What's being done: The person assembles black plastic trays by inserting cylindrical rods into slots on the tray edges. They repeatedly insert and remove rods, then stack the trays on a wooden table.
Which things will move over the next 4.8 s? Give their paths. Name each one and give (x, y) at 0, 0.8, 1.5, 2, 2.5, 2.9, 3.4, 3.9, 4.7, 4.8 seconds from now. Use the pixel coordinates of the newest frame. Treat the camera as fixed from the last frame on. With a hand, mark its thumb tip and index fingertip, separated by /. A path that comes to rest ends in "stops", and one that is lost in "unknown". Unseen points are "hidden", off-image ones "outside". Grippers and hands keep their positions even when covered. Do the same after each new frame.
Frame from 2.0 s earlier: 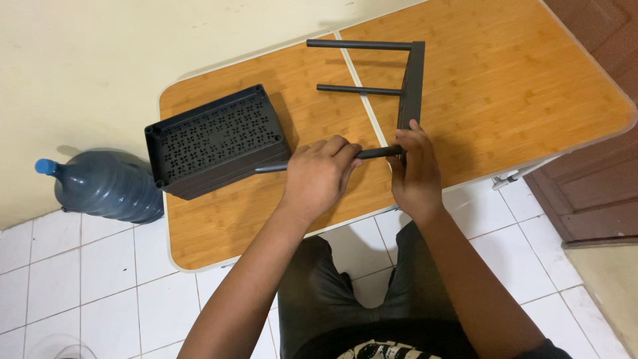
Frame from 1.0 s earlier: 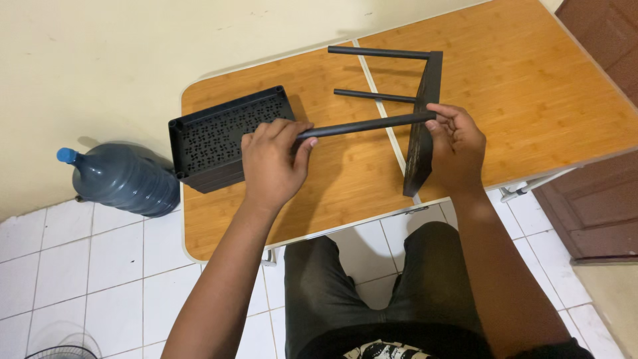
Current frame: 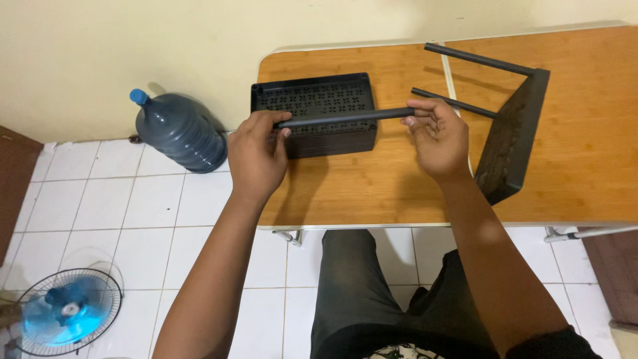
black perforated plastic tray: (512, 137) (512, 137) (512, 137) (512, 137) (512, 137) (512, 137) (530, 131) (544, 117) stops
black cylindrical rod: (345, 117) (311, 126) (310, 129) (320, 122) stops
black cylindrical rod: (478, 59) (478, 59) (478, 59) (478, 59) (478, 59) (478, 59) (488, 48) (497, 14) (452, 48) (444, 64)
left hand: (286, 130)/(288, 119) (267, 133)/(268, 127) (266, 132)/(271, 126) (262, 133)/(267, 123) (326, 115)/(322, 95) (450, 133)/(450, 117) (517, 188)/(509, 159) (495, 204)/(503, 166) (502, 165)/(521, 147) (523, 149)/(543, 138)
right hand: (409, 122)/(410, 105) (359, 125)/(357, 117) (358, 122)/(354, 121) (365, 125)/(369, 108) (474, 94)/(494, 75) (509, 125)/(577, 97) (523, 133)/(520, 120) (517, 148)/(530, 128) (488, 171)/(502, 160) (486, 175)/(498, 162)

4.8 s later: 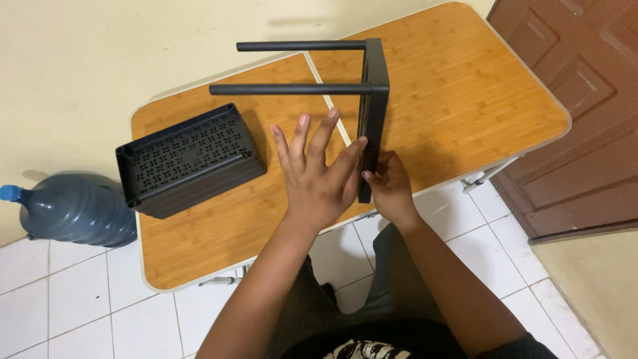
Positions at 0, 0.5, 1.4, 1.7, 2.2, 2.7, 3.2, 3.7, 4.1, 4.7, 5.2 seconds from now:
black cylindrical rod: (289, 89) (300, 134) (302, 144) (300, 146) (298, 147) (299, 148) (299, 151) (307, 143) (304, 148) (308, 154) (307, 155)
left hand: (355, 155)/(363, 142) (369, 138)/(377, 104) (364, 147)/(355, 136) (349, 136)/(350, 135) (350, 135)/(351, 138) (345, 142)/(350, 144) (343, 151)/(349, 152) (355, 150)/(367, 124) (348, 154)/(360, 130) (342, 145)/(345, 145) (339, 153)/(347, 153)
right hand: (366, 173)/(371, 159) (373, 180)/(379, 162) (388, 107)/(369, 101) (388, 111)/(382, 114) (387, 110)/(384, 120) (390, 111)/(381, 120) (381, 117)/(380, 120) (394, 113)/(389, 113) (392, 116)/(385, 116) stops

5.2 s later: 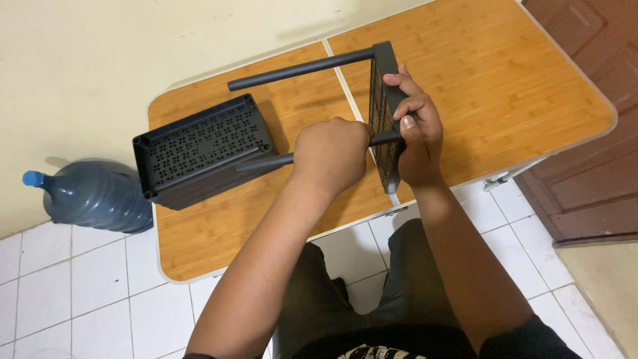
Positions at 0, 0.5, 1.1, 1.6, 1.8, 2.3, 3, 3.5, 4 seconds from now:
left hand: (350, 153)/(357, 153) (383, 161)/(375, 112) (359, 148)/(360, 146) (362, 144)/(364, 149) (362, 153)/(363, 154) (365, 159)/(362, 156) (370, 149)/(371, 144) (364, 146)/(363, 147) (369, 152)/(364, 154)

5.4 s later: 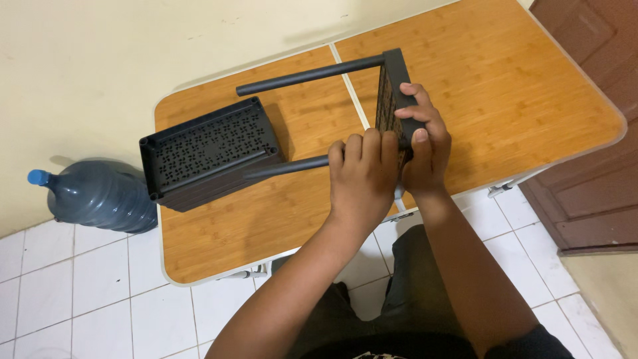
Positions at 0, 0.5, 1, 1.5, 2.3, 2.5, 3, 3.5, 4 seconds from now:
left hand: (389, 161)/(389, 147) (380, 149)/(379, 148) (386, 148)/(378, 152) (384, 153)/(379, 155) (394, 160)/(383, 145) (392, 166)/(389, 140) (366, 158)/(363, 132) (354, 153)/(351, 154) (358, 157)/(357, 156)

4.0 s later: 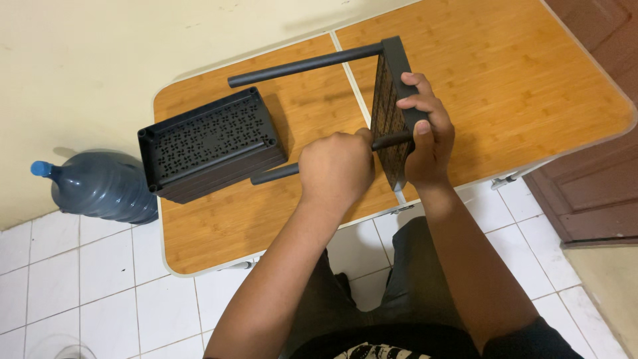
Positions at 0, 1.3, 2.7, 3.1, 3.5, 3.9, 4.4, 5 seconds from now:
black perforated plastic tray: (394, 112) (402, 111) (403, 112) (400, 114) (391, 117) (392, 115) (393, 113) (439, 111)
black cylindrical rod: (331, 160) (336, 149) (335, 151) (337, 158) (323, 186) (319, 182) (316, 175) (332, 189)
left hand: (359, 151)/(359, 149) (374, 158)/(374, 138) (382, 156)/(380, 117) (373, 150)/(372, 144) (364, 182)/(362, 176) (365, 165)/(352, 155) (358, 159)/(352, 146) (373, 176)/(372, 159)
right hand: (423, 118)/(401, 105) (434, 116)/(414, 101) (428, 115)/(409, 101) (424, 121)/(405, 106) (414, 125)/(393, 110) (389, 130)/(384, 113) (400, 115)/(405, 97) (491, 88)/(501, 76)

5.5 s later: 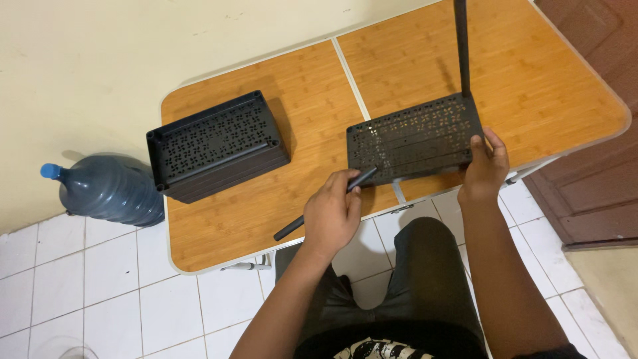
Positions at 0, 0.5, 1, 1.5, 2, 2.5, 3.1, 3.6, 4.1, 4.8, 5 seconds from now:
black perforated plastic tray: (415, 140) (408, 154) (403, 156) (404, 163) stops
black cylindrical rod: (326, 203) (321, 215) (317, 212) (317, 204) (317, 178) (265, 186) (215, 196) (210, 164) (211, 162) stops
left hand: (357, 189)/(355, 175) (352, 201)/(351, 187) (349, 202)/(350, 188) (350, 201)/(344, 192) (290, 197)/(268, 192) (213, 214)/(203, 200) (168, 222)/(155, 216) (167, 184)/(156, 177) (168, 181)/(159, 175) (169, 180)/(153, 165) (185, 173)/(169, 155)
right hand: (477, 138)/(483, 129) (460, 161)/(471, 156) (455, 166)/(467, 160) (378, 193)/(372, 178) (374, 165)/(369, 154) (331, 164)/(323, 151) (268, 179)/(266, 169) (259, 151)/(255, 144) (257, 144)/(253, 143) (279, 145)/(270, 129) (302, 141)/(296, 121)

